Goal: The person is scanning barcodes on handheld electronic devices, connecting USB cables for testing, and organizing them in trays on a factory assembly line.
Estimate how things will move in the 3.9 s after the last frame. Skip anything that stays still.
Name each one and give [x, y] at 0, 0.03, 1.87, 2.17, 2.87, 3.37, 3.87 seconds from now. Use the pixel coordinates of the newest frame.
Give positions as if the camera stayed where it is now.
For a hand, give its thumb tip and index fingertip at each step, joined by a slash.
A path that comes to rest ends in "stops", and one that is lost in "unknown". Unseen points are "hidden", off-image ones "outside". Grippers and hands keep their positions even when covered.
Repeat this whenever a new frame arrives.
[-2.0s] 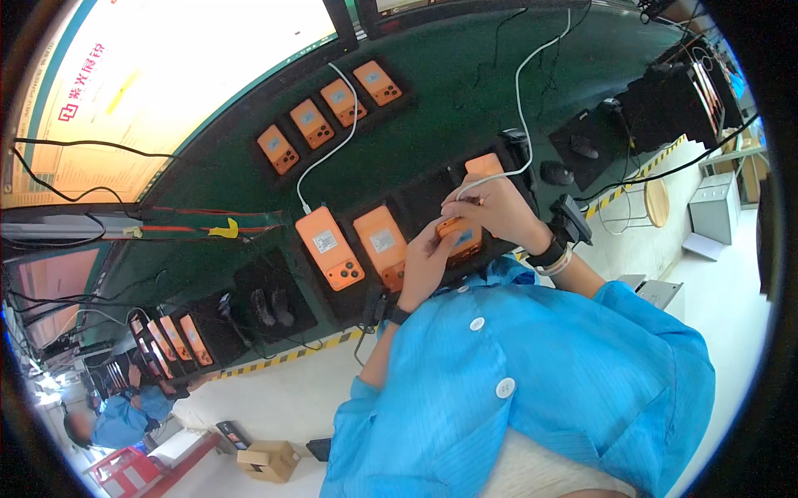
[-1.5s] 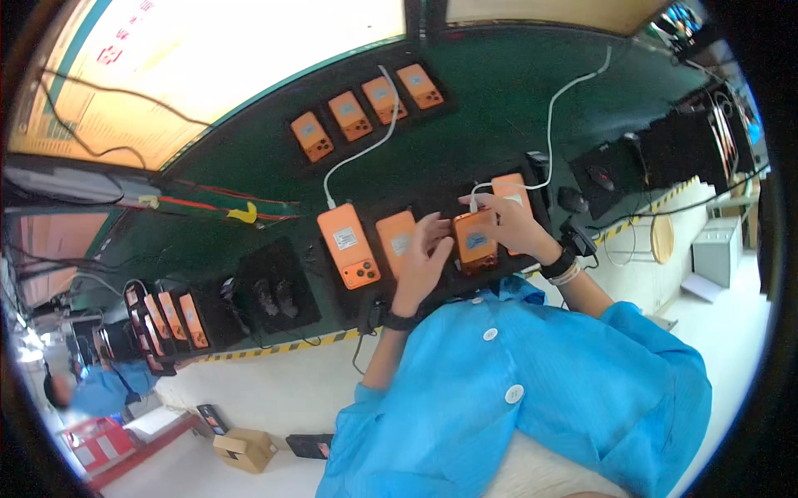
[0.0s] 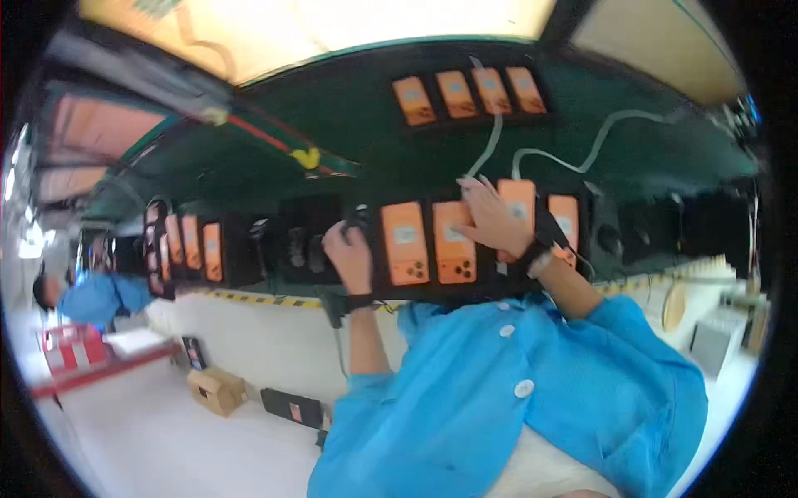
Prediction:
orange smartphone: [454, 242] [454, 242] [454, 242] [461, 250] [460, 260] [460, 220] [460, 219]
white USB cable: [495, 134] [498, 132] [490, 142] [504, 140] [516, 146] [503, 110] [502, 123]
left hand: [363, 231]/[355, 223] [352, 230]/[345, 223] [364, 218]/[358, 215] [357, 235]/[355, 228] [460, 252]/[451, 237] [370, 226]/[365, 220] [368, 237]/[374, 235]
right hand: [460, 221]/[468, 197] [460, 226]/[469, 201] [458, 234]/[464, 214] [461, 218]/[461, 216] [470, 224]/[466, 226] [465, 197]/[469, 178] [465, 211]/[471, 180]

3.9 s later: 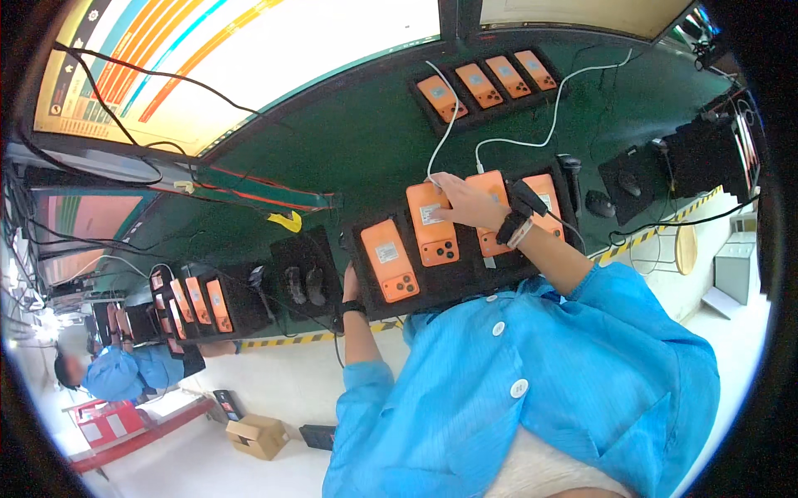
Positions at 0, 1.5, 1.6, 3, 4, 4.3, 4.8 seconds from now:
white USB cable: [453, 118] [455, 118] [455, 117] [459, 116] [454, 118] [456, 115] [470, 111]
black barcode scanner: [347, 249] [429, 247] [428, 246] [432, 249] [417, 240] [374, 232] [332, 252]
left hand: [357, 259]/[363, 255] [444, 264]/[439, 272] [445, 264]/[440, 271] [450, 263]/[444, 267] [434, 255]/[430, 260] [393, 245]/[389, 249] [348, 259]/[337, 259]
right hand: [436, 214]/[435, 183] [437, 211]/[433, 182] [436, 211]/[433, 182] [437, 210]/[435, 179] [434, 212]/[431, 180] [434, 207]/[433, 181] [420, 173]/[419, 176]

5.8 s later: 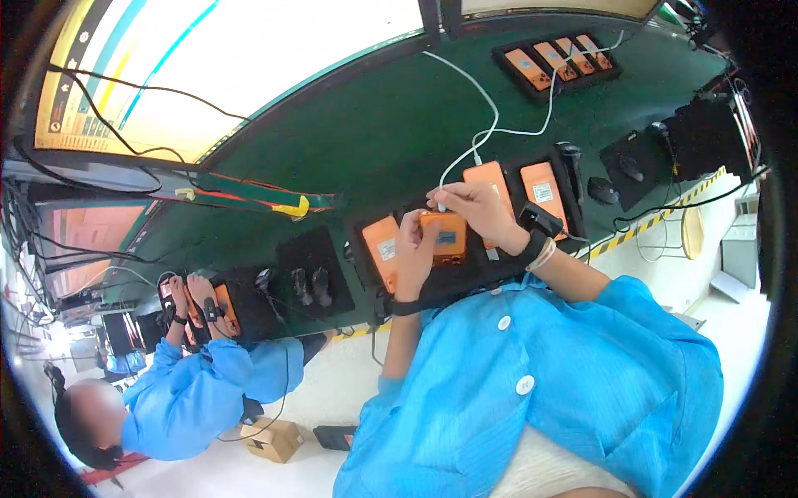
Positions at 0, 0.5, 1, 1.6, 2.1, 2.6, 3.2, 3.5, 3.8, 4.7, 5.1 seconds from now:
orange smartphone: [445, 237] [433, 207] [448, 205] stops
white USB cable: [494, 122] [457, 99] [457, 99] [457, 99] [457, 99] [457, 99] [457, 99] [457, 99] [457, 99] [457, 99] hidden
black foam tray of phones: hidden hidden hidden [615, 63] [615, 63] [591, 60] [636, 93] [675, 146] [697, 195] [745, 233] [743, 154]
orange smartphone: hidden hidden hidden [621, 54] [621, 54] [621, 54] [634, 61] [657, 74] [683, 111] hidden hidden
orange smartphone: hidden hidden hidden [561, 65] [561, 65] [561, 65] [618, 115] [676, 194] [698, 252] [740, 308] [755, 174]
left hand: [439, 224]/[430, 210] [413, 191]/[400, 184] [530, 228]/[529, 222] [649, 265]/[647, 263] [635, 241]/[632, 238] [630, 288]/[621, 285] [634, 283]/[628, 279] [633, 314]/[628, 308] [662, 319]/[657, 309] [720, 316]/[706, 285] [746, 160]/[739, 148]
right hand: [441, 196]/[431, 197] [473, 199]/[469, 190] [557, 261]/[548, 257] [667, 225]/[659, 219] [611, 128]/[608, 127] [578, 76]/[574, 83] [636, 104]/[636, 106] [683, 147]/[682, 145] [706, 191]/[705, 191] unknown

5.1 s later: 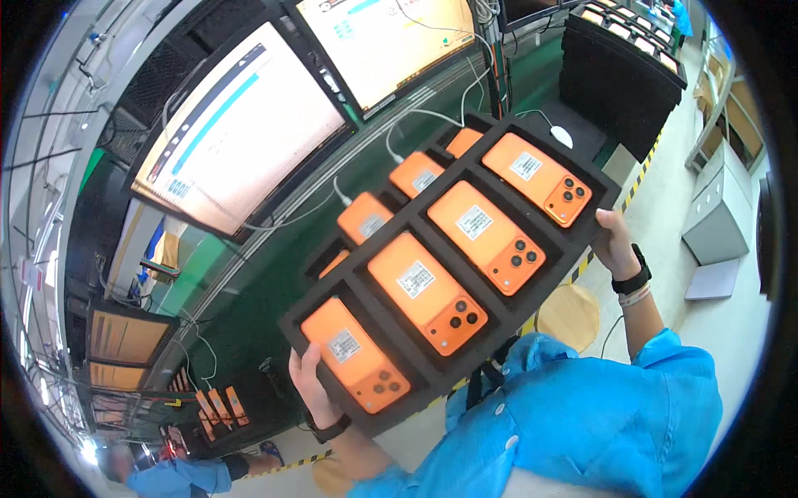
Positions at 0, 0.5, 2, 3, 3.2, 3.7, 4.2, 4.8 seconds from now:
black foam tray of phones: [451, 264] [457, 237] stops
orange smartphone: [536, 179] [506, 143] stops
orange smartphone: [354, 355] [354, 290] stops
white USB cable: [256, 228] [256, 228] [267, 194] [243, 229] [255, 212] [250, 223] stops
white USB cable: [443, 117] [443, 117] [449, 116] [491, 68] [440, 67] [525, 83] [503, 121] [490, 103]
black barcode scanner: hidden hidden hidden [521, 150] [521, 150] [521, 150] [508, 181] [529, 178]
left hand: [314, 350]/[314, 333] [283, 289]/[265, 270] [363, 217]/[358, 223] [287, 233]/[289, 249] [311, 219]/[310, 231] [472, 157]/[449, 123] [496, 158]/[451, 115] [496, 154]/[451, 115]
right hand: [603, 211]/[582, 193] [574, 148]/[597, 157] [402, 165]/[414, 167] [533, 127]/[541, 135] [523, 166]/[532, 174] [576, 89]/[570, 104] [511, 198]/[515, 199] [532, 192]/[536, 181]

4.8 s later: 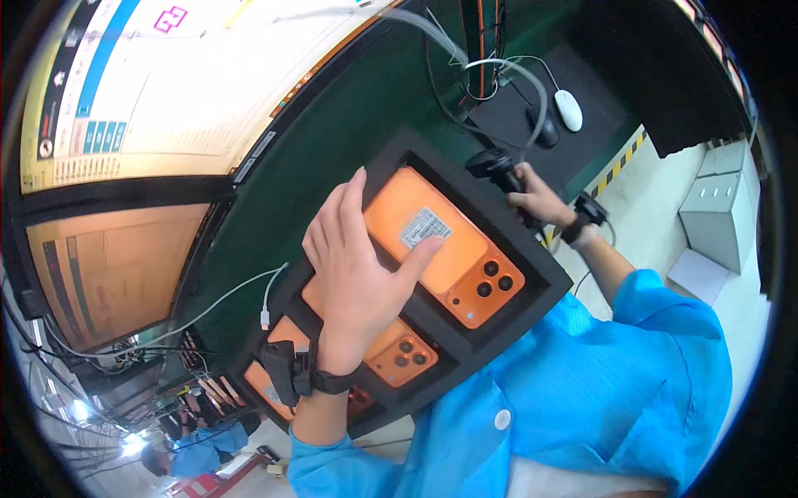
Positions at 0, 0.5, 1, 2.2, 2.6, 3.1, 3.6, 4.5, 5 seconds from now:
orange smartphone: [443, 245] [443, 245] [443, 245] [443, 245] [451, 260] [456, 280] [430, 275] [271, 397] [271, 397]
white USB cable: [175, 331] [175, 331] [175, 331] [175, 331] [175, 331] [175, 331] [175, 331] [191, 334] [199, 376]
white USB cable: [461, 59] outside outside outside outside outside outside stops
black barcode scanner: [505, 177] [538, 249] [520, 242] hidden hidden hidden hidden hidden hidden
left hand: [435, 245]/[360, 174] [424, 213]/[359, 160] [418, 189]/[364, 142] [409, 233]/[380, 206] [416, 247]/[396, 227] [437, 284]/[410, 249] [376, 284]/[358, 259] [327, 326]/[328, 321] [332, 329]/[333, 322]
right hand: [507, 198]/[515, 179] [552, 295]/[562, 243] [517, 294]/[537, 239] [453, 127]/[445, 146] [406, 132]/[399, 152] [385, 234]/[403, 211] [428, 225]/[420, 201] [264, 278]/[285, 263] [291, 345]/[291, 321]

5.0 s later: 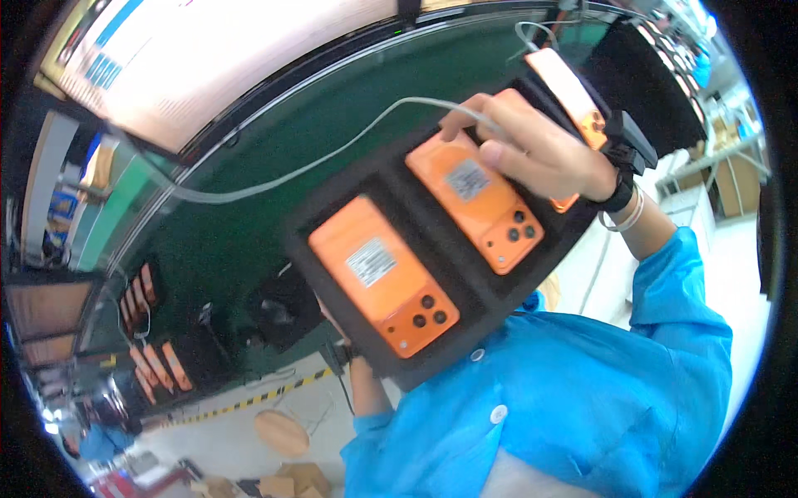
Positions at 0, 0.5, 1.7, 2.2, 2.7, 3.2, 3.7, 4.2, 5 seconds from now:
orange smartphone: [383, 275] [383, 275] [383, 275] [383, 275] [383, 275] [381, 329] [406, 332] [412, 330] [328, 297]
white USB cable: [274, 183] [306, 79] [236, 167] [225, 180] [210, 199] [204, 249] [249, 226] [273, 213] [198, 271]
black barcode scanner: hidden hidden [337, 338] [269, 300] [339, 265] hidden hidden hidden [318, 341]
left hand: [347, 281]/[347, 275] [352, 255]/[350, 249] [325, 355]/[374, 347] [298, 324]/[293, 315] [350, 272]/[339, 274] [320, 246]/[311, 237] [416, 314]/[377, 275] [410, 318]/[377, 284] [432, 331]/[340, 311]
right hand: [481, 153]/[465, 141] [546, 211]/[521, 200] [383, 218]/[364, 189] [387, 258]/[367, 206] [372, 254]/[370, 210] [377, 210]/[368, 211] [347, 264]/[348, 256] [362, 310]/[366, 278] [407, 297]/[341, 267]

